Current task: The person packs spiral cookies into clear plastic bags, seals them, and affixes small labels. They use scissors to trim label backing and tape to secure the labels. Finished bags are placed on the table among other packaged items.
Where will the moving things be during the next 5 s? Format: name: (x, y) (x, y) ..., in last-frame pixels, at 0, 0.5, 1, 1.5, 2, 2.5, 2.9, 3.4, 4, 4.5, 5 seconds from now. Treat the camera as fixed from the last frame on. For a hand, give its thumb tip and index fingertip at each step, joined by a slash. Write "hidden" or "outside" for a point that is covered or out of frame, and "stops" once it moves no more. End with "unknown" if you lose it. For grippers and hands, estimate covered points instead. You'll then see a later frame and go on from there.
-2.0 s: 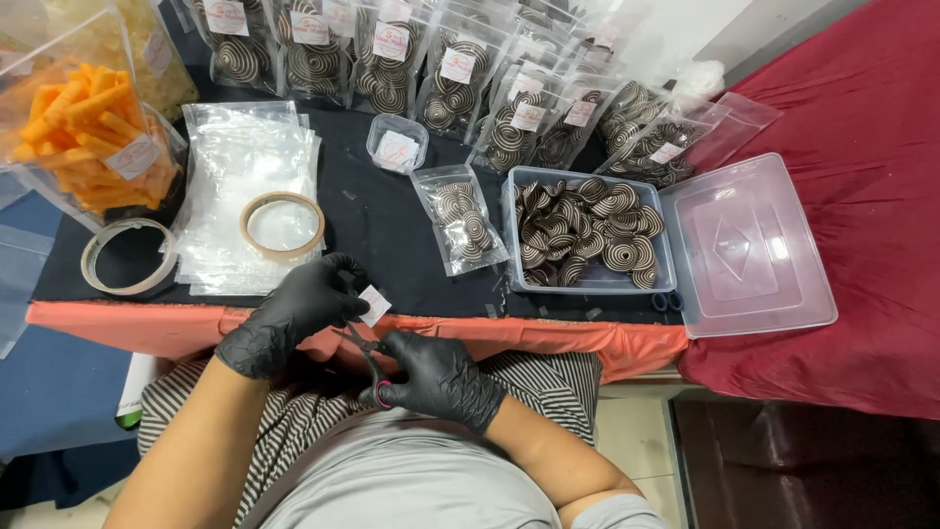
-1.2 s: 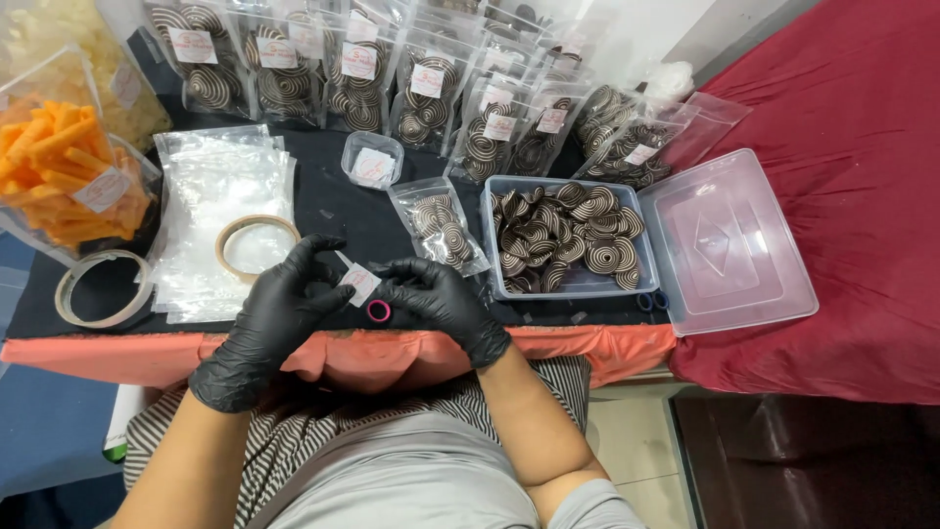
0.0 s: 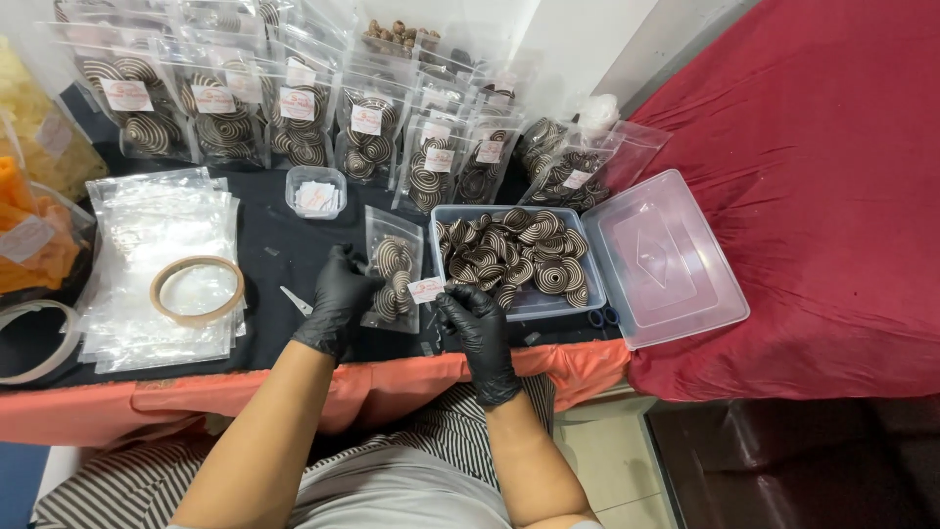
small white label: (426, 289) (398, 264) (397, 264) (401, 266) (404, 271) (404, 274) (400, 276) (393, 275) (358, 253) (243, 110) (238, 114)
clear bag full of spiral cookies: (392, 272) (387, 275) (393, 278) (396, 281) (401, 287) (401, 291) (398, 292) (391, 292) (351, 269) (234, 117) (230, 121)
left hand: (378, 277)/(350, 246) (380, 284)/(371, 241) (396, 286)/(382, 262) (409, 269)/(396, 251) (408, 272)/(398, 261) (393, 273)/(390, 267) (377, 274)/(385, 268) (365, 272)/(373, 257) (296, 264)/(309, 239) (270, 273)/(283, 256) (272, 270)/(284, 253)
right hand: (438, 297)/(443, 292) (407, 269)/(410, 265) (409, 270)/(413, 274) (405, 272)/(413, 277) (419, 265)/(436, 254) (421, 268)/(431, 262) (419, 266)/(426, 259) (418, 262)/(417, 265) (352, 235)/(344, 218) (234, 82)/(226, 75) (236, 88)/(225, 65)

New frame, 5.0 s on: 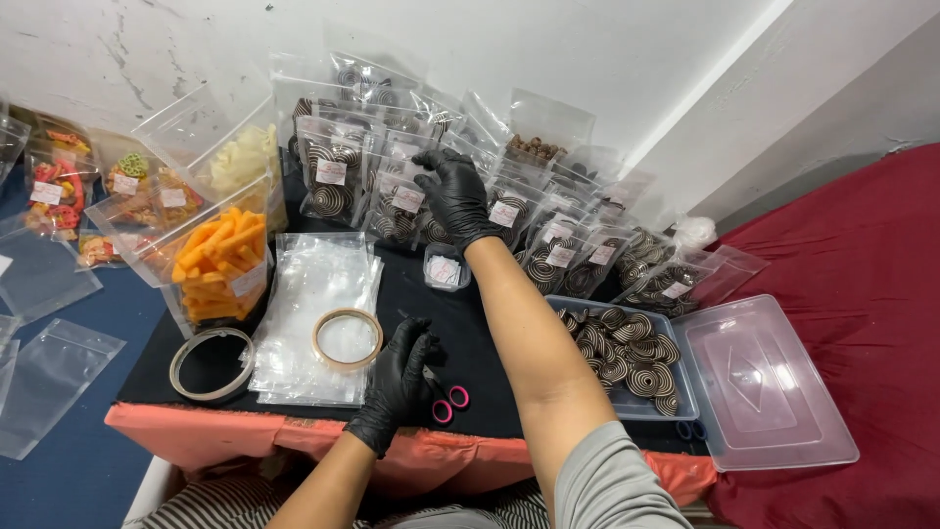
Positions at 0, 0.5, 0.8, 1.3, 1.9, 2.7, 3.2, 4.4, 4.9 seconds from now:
brown-cored tape roll: (348, 339) (348, 339) (348, 339) (348, 339) (343, 342) (338, 336) (344, 343) (330, 348) (333, 350)
clear zip bag: (319, 309) (319, 309) (319, 309) (319, 309) (317, 304) (337, 276) (400, 274) (460, 350) (456, 352)
left hand: (425, 338)/(430, 322) (422, 335)/(429, 321) (421, 336)/(430, 324) (441, 352)/(434, 332) (337, 376)/(346, 362) (329, 370)/(336, 361) (325, 374)/(337, 365) (304, 372)/(319, 365) (303, 376)/(319, 369)
right hand: (418, 181)/(416, 163) (417, 175)/(409, 157) (415, 176)/(407, 154) (375, 287)/(375, 278) (354, 271)/(360, 259) (382, 246)/(389, 243) (441, 260)/(448, 262) (509, 355)/(518, 357) (507, 363)/(533, 345)

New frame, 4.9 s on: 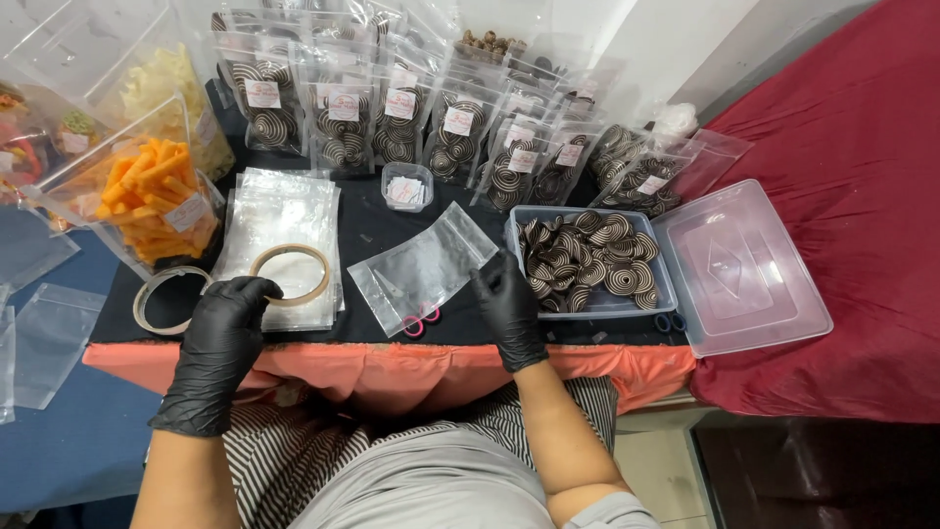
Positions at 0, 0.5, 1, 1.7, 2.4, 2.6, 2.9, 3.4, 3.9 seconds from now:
brown-cored tape roll: (289, 273) (325, 273) (350, 277) (342, 275) (261, 263) (269, 261) stops
left hand: (264, 301)/(279, 293) (292, 297)/(306, 289) (318, 301)/(332, 289) (329, 310)/(332, 289) (293, 274)/(295, 258) (303, 280)/(300, 265) (301, 278)/(304, 264) (298, 282)/(297, 255) (438, 308)/(430, 272)
right hand: (474, 272)/(500, 252) (429, 270)/(425, 238) (413, 270)/(401, 258) (382, 253)/(381, 247) (361, 225)/(365, 227) (365, 232)/(369, 230) (378, 238)/(377, 234) (464, 255)/(484, 224) (502, 258)/(507, 252)

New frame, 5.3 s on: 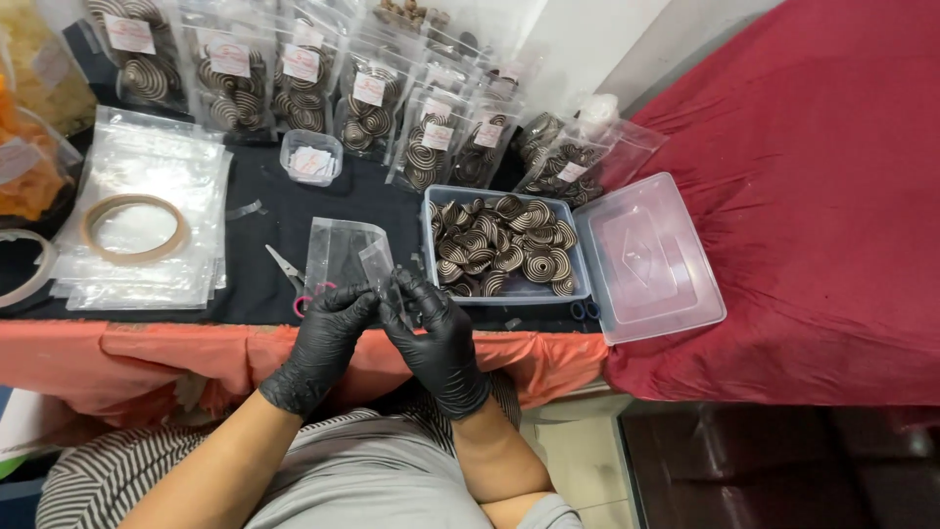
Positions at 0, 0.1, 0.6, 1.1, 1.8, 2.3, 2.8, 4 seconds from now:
clear zip bag: (350, 264) (353, 264) (340, 267) (345, 266) (380, 246) (401, 239) (417, 236) (378, 252)
left hand: (382, 291)/(384, 281) (386, 290)/(387, 278) (399, 295)/(405, 290) (395, 298)/(381, 301) (432, 292)/(409, 294) (466, 312)/(443, 307) (461, 321)/(441, 312) (418, 283)/(400, 211)
right hand: (383, 300)/(394, 271) (391, 297)/(399, 269) (402, 307)/(412, 263) (428, 289)/(422, 254) (449, 292)/(444, 285) (462, 312)/(451, 292) (447, 280)/(440, 255) (521, 275)/(533, 268)

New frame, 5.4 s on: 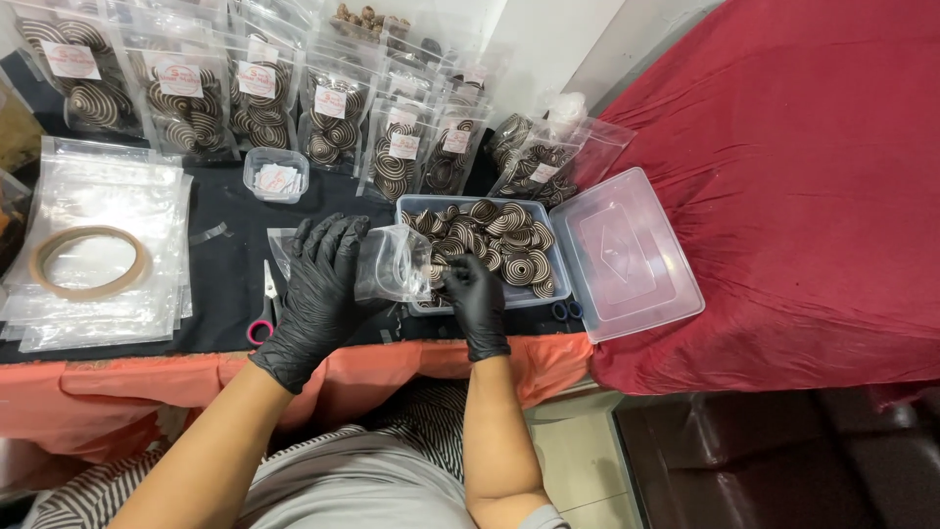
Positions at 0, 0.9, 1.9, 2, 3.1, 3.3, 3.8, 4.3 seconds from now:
clear zip bag: (352, 264) (365, 273) (384, 289) (385, 291) (379, 306) (380, 313) (377, 317) (370, 305)
spiral cookie: (445, 269) (391, 269) (346, 307) (346, 306) (337, 315) (338, 331) stops
spiral cookie: (445, 262) (405, 271) (398, 298) (383, 297) (391, 303) (390, 337) (383, 309) (358, 307)
left hand: (399, 295)/(368, 219) (405, 317)/(385, 233) (352, 300)/(342, 269) (354, 303)/(343, 269) (339, 304)/(325, 283) (337, 308)/(328, 289) (345, 306)/(330, 289) (342, 296)/(324, 286)
right hand: (444, 272)/(447, 257) (419, 271)/(424, 266) (422, 294)/(430, 285) (412, 305)/(414, 301) (418, 350)/(418, 323) (425, 344)/(425, 334) (429, 359)/(415, 342) (408, 327)/(390, 322)

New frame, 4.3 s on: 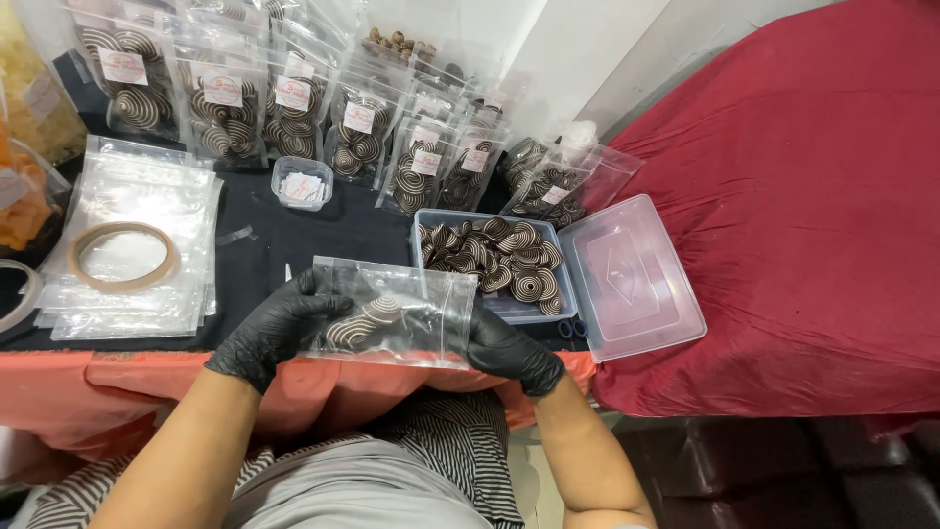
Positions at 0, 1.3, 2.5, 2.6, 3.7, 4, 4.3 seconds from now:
clear zip bag: (389, 312) (400, 294) (403, 322) (404, 327) (380, 344) (378, 336) (375, 314)
spiral cookie: (350, 332) (381, 312) (374, 335) (375, 341) (351, 360) (363, 348) (359, 337)
spiral cookie: (380, 312) (376, 291) (369, 314) (365, 320) (356, 336) (349, 328) (345, 311)
left hand: (360, 301)/(344, 291) (367, 306)/(363, 281) (350, 326)/(366, 288) (352, 330)/(369, 290) (337, 333)/(349, 327) (347, 334)/(355, 317) (339, 319)/(349, 293)
right hand: (426, 334)/(410, 328) (436, 292)/(405, 296) (405, 363)/(377, 312) (408, 374)/(379, 330) (421, 438)/(381, 378) (399, 432)/(363, 358) (396, 393)/(380, 346)

